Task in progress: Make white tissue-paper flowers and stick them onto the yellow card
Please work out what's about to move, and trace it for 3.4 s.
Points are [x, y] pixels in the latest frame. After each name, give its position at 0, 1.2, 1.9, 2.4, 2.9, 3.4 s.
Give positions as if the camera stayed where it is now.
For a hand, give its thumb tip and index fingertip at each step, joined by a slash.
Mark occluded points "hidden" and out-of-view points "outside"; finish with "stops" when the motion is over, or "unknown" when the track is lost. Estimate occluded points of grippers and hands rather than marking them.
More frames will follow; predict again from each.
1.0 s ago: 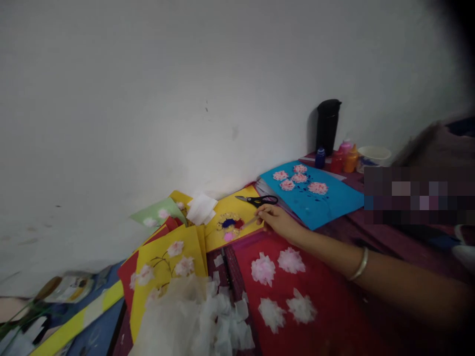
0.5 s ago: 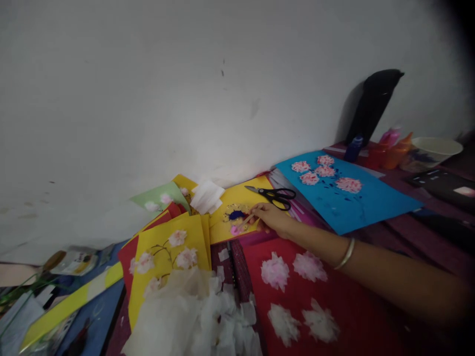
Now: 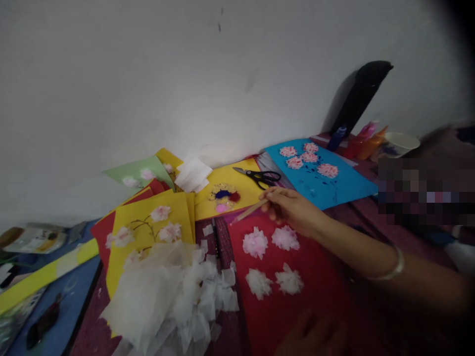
thin wooden stick: [250, 211] [279, 266] [287, 267] [300, 257] [241, 196] [239, 196]
left hand: outside outside/[355, 348] outside/[359, 355] outside [342, 354]/[340, 339] unknown
right hand: [266, 195]/[263, 199] [291, 260]/[285, 263] [295, 259]/[291, 262] [309, 247]/[307, 256] [250, 190]/[248, 191] [246, 190]/[244, 192]

